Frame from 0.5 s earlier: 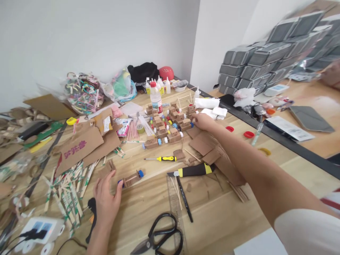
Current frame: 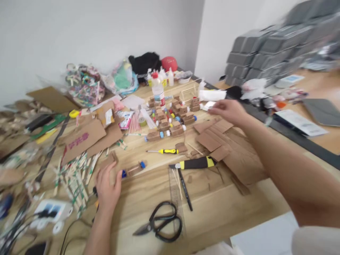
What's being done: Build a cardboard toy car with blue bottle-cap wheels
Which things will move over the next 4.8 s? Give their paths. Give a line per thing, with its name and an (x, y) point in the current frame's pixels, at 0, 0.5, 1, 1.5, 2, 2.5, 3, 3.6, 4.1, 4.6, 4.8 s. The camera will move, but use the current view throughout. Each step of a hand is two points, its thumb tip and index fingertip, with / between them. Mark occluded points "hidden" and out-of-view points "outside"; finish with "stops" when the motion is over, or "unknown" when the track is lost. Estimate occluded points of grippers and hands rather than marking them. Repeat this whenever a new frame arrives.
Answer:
black hot glue gun: (96, 193) (96, 193) (104, 194) (101, 214) (136, 192) (137, 188) (138, 185) (138, 184) stops
small metal ring: hidden (161, 170) (137, 184) (143, 183) (145, 176) (143, 178) (145, 178) (145, 177) stops
left hand: (118, 169)/(116, 163) (80, 199)/(84, 193) (103, 206)/(99, 197) (93, 229)/(110, 213) (135, 201)/(133, 192) (132, 199)/(131, 190) (133, 198)/(132, 191) (136, 194)/(132, 188) (136, 191)/(132, 185) stops
right hand: (205, 109)/(208, 112) (154, 176)/(157, 169) (136, 186)/(135, 182) (142, 184)/(142, 177) (144, 177)/(145, 171) (143, 177)/(144, 173) (144, 177)/(145, 173) (144, 176)/(146, 173) (146, 175)/(146, 170) stops

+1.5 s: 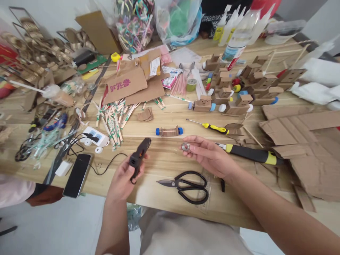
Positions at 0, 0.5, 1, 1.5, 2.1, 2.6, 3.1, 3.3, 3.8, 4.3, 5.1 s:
black hot glue gun: (139, 156) (167, 151) (167, 149) (170, 147) (171, 145) (171, 143) (172, 143) (172, 143) (173, 143) (173, 144) (163, 152)
small metal ring: (185, 147) (190, 141) (189, 142) (189, 143) (189, 142) (190, 141) (192, 140) stops
left hand: (136, 164)/(144, 158) (163, 158)/(163, 150) (159, 156)/(161, 148) (160, 155)/(163, 149) (165, 153)/(164, 147) (166, 151)/(165, 144) (166, 150)/(165, 144) (166, 151)/(165, 144) (166, 151)/(164, 145) (165, 152)/(165, 145) (149, 157)/(155, 150)
right hand: (187, 147)/(183, 141) (194, 141)/(189, 136) (194, 141)/(188, 138) (192, 141)/(187, 139) (193, 141)/(188, 139) (195, 140)/(190, 136) (195, 139)/(190, 136) (195, 139)/(190, 136) (195, 139)/(190, 136) (196, 138)/(191, 135) (199, 137)/(192, 135)

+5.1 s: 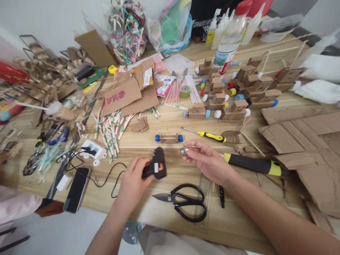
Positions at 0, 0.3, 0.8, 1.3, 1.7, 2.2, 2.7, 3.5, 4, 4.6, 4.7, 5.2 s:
black hot glue gun: (156, 165) (127, 157) (124, 161) stops
small metal ring: (184, 151) (182, 152) (181, 151) (175, 147) (171, 144) (171, 143) (172, 142) (171, 143) (169, 142) stops
left hand: (144, 170)/(149, 162) (125, 162)/(124, 157) (151, 151)/(152, 138) (160, 145)/(165, 134) (162, 147)/(166, 135) (162, 147)/(166, 135) (162, 147)/(166, 136) (160, 146)/(164, 136) (158, 144)/(161, 133) (159, 144)/(162, 138) stops
right hand: (188, 152)/(184, 146) (184, 154)/(183, 148) (178, 156)/(181, 151) (173, 149)/(172, 150) (168, 145)/(169, 147) (171, 144)/(170, 147) (175, 144)/(169, 147) (175, 145)/(169, 145) (183, 137)/(177, 135) (180, 141)/(173, 136) stops

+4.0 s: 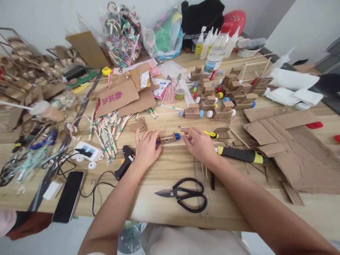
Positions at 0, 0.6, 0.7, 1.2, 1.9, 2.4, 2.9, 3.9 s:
right hand: (181, 135)/(176, 134) (178, 140)/(172, 134) (178, 140)/(171, 135) (178, 139)/(171, 135) (177, 139)/(171, 135) (178, 138)/(174, 136) (177, 139)/(172, 136) (173, 140)/(169, 137)

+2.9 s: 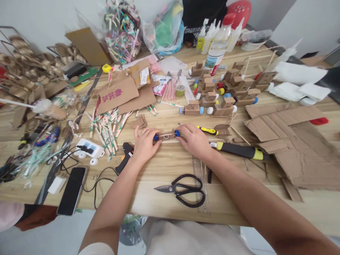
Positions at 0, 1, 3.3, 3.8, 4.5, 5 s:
left hand: (157, 140)/(160, 133) (158, 140)/(159, 135) (150, 131)/(150, 126) (150, 132)/(151, 126) (152, 131)/(153, 127) (161, 150)/(162, 148)

